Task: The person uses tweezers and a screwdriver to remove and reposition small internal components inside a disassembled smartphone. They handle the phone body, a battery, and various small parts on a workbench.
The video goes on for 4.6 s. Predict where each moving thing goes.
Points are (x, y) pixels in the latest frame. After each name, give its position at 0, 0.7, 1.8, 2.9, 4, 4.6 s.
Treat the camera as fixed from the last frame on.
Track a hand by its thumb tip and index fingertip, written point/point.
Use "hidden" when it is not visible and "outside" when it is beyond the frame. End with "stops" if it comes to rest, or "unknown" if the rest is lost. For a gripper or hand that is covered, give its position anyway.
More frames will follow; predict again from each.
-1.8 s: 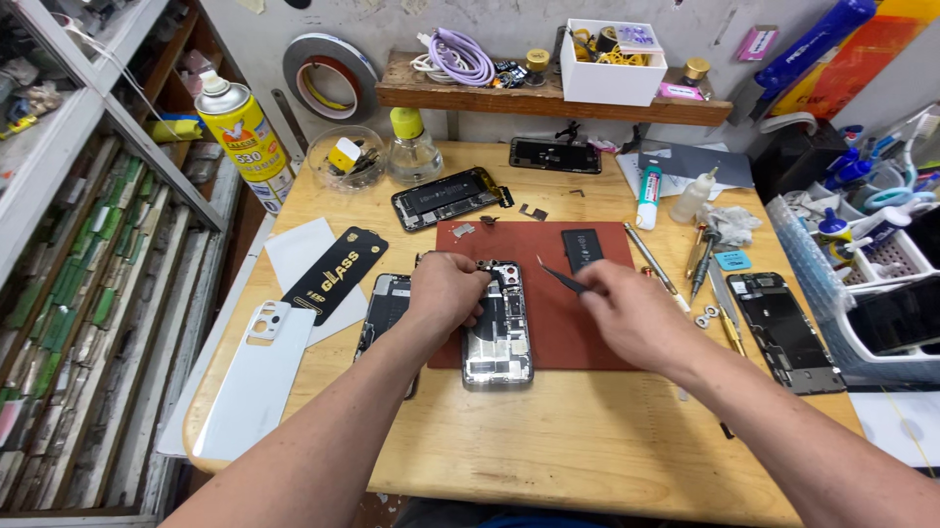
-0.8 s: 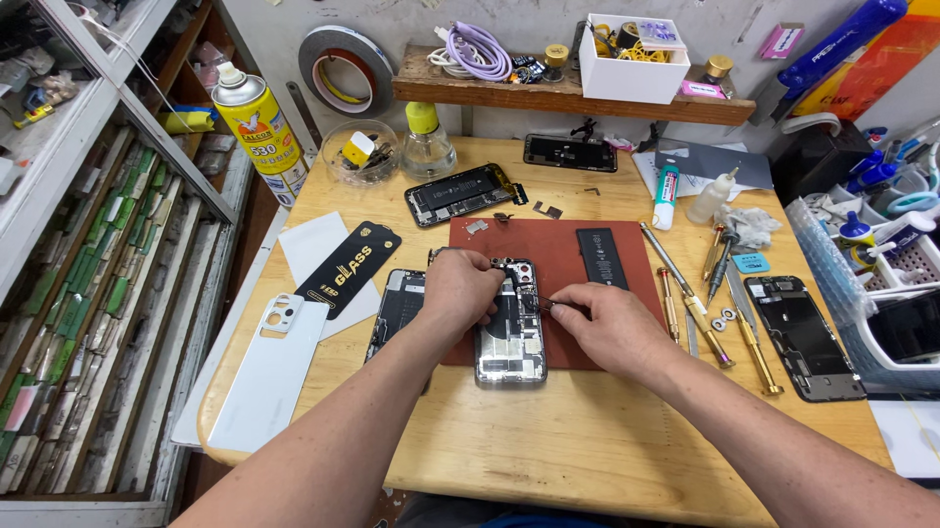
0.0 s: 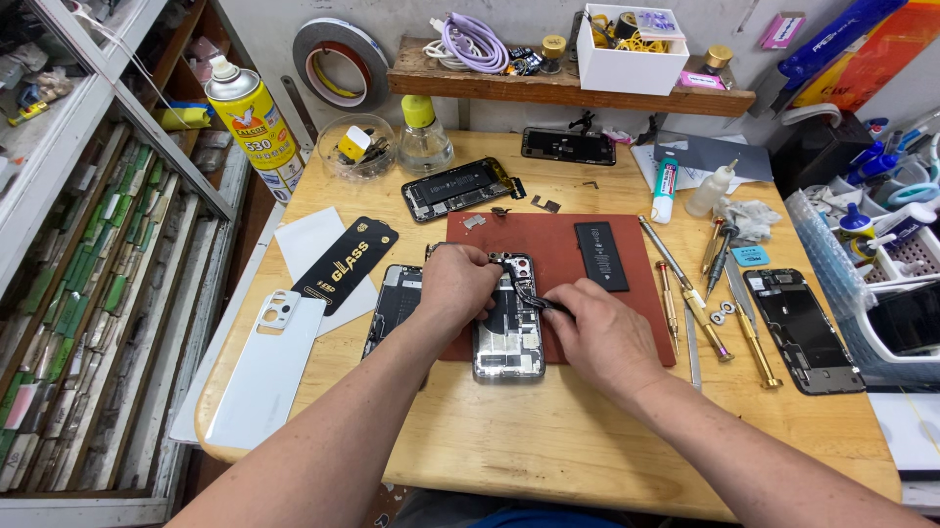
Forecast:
opened smartphone housing with round charging coil: (507, 317) (509, 315) (509, 315) (540, 296) (547, 306) (555, 309)
black curved tweezers: (542, 302) (578, 297) (580, 291) hidden (622, 327) (622, 327)
left hand: (498, 271)/(493, 269) (429, 181)/(426, 189) (436, 226)/(433, 239) (520, 264)/(542, 241) (528, 269)/(549, 244) (551, 277)/(565, 255)
right hand: (546, 312)/(549, 306) (576, 310)/(586, 303) (577, 300)/(591, 279) (582, 265)/(577, 240) (596, 241)/(585, 214) (581, 235)/(582, 222)

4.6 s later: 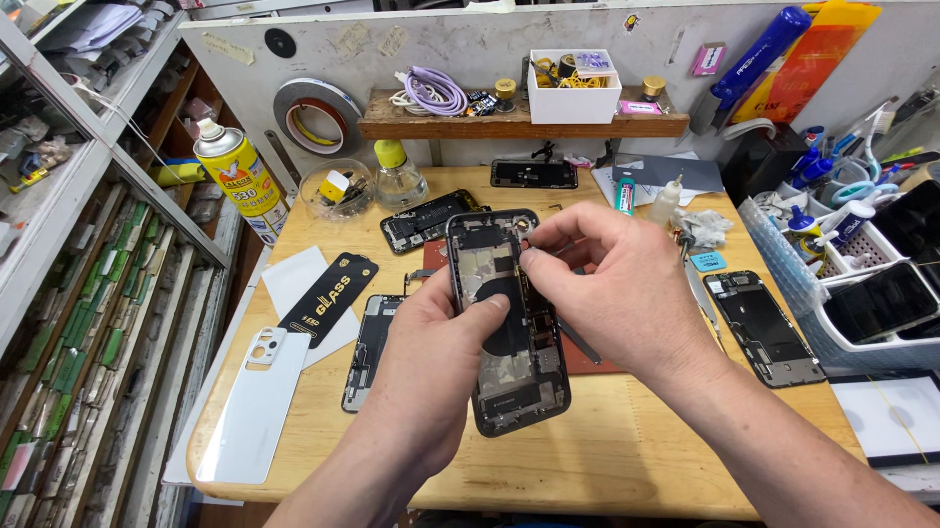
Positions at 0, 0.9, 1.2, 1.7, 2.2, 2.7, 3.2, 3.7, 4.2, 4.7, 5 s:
opened smartphone housing with round charging coil: (508, 321) (504, 326) (507, 327) (510, 343) (505, 354) stops
left hand: (505, 294)/(518, 275) (503, 300)/(510, 279) (502, 302)/(510, 282) (506, 318)/(513, 302) (478, 334)/(490, 325) (493, 331)/(504, 321) stops
right hand: (528, 257)/(531, 245) (538, 269)/(536, 254) (540, 271)/(538, 259) (541, 288)/(539, 278) (538, 314)/(536, 302) (539, 313)/(533, 303) (539, 315)/(535, 304) (536, 318)/(536, 307) (539, 313)/(539, 301) stops

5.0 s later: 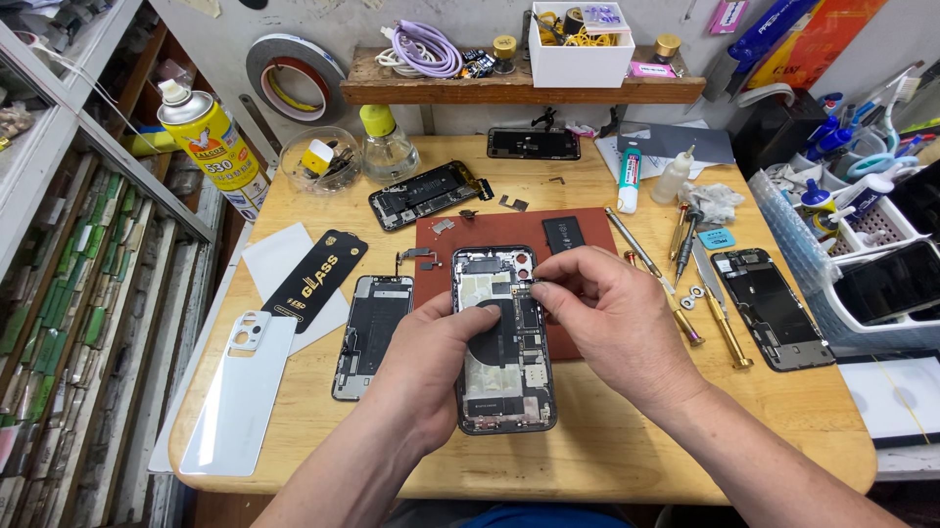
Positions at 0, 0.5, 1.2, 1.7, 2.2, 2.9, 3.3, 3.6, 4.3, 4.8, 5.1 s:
black curved tweezers: hidden hidden hidden (551, 291) (547, 317) stops
left hand: (491, 309)/(501, 297) (496, 309)/(505, 294) (525, 290)/(510, 290) (527, 303)/(466, 273) (528, 319)/(464, 258) unknown
right hand: (540, 293)/(538, 277) (539, 292)/(537, 278) (533, 280)/(534, 265) (554, 313)/(565, 297) (558, 322)/(548, 323) (564, 323)/(556, 321) (562, 319)/(553, 321) (563, 326)/(555, 314) (566, 333)/(559, 323) (562, 331)/(555, 311) (563, 328)/(555, 309)

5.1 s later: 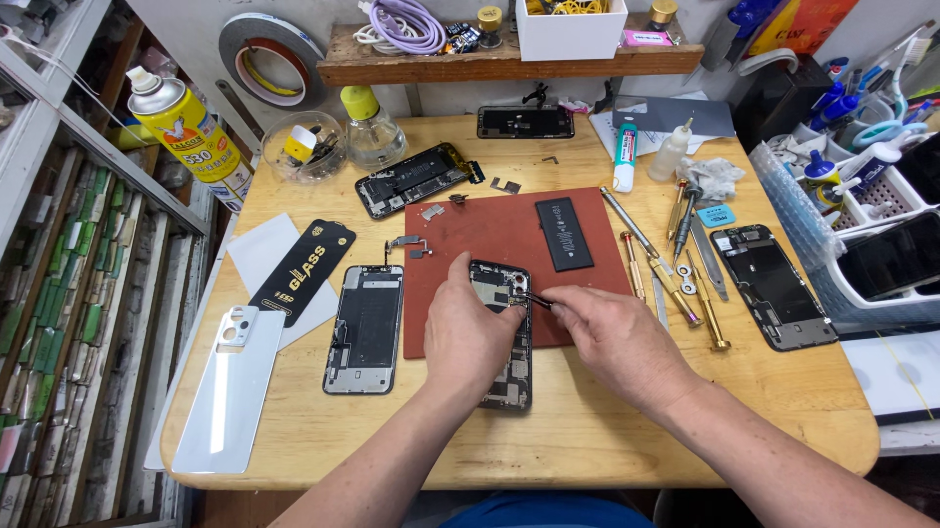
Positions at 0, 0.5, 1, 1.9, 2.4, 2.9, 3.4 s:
opened smartphone housing with round charging coil: (496, 336) (494, 334) (482, 315) (459, 309) (461, 305) (479, 321) (494, 321)
black curved tweezers: (545, 302) (548, 292) (550, 289) (537, 278) (528, 281) (520, 266) (521, 251)
left hand: (520, 312)/(458, 254) (510, 310)/(458, 244) (520, 325)/(494, 307) (504, 314)/(503, 289) (495, 311)/(495, 293) (487, 319)/(452, 278) (479, 307)/(446, 267)
right hand: (557, 314)/(548, 295) (561, 305)/(556, 289) (557, 296)/(552, 286) (540, 286)/(534, 271) (512, 295)/(510, 287) (514, 282)/(513, 275) (519, 271)/(516, 254)

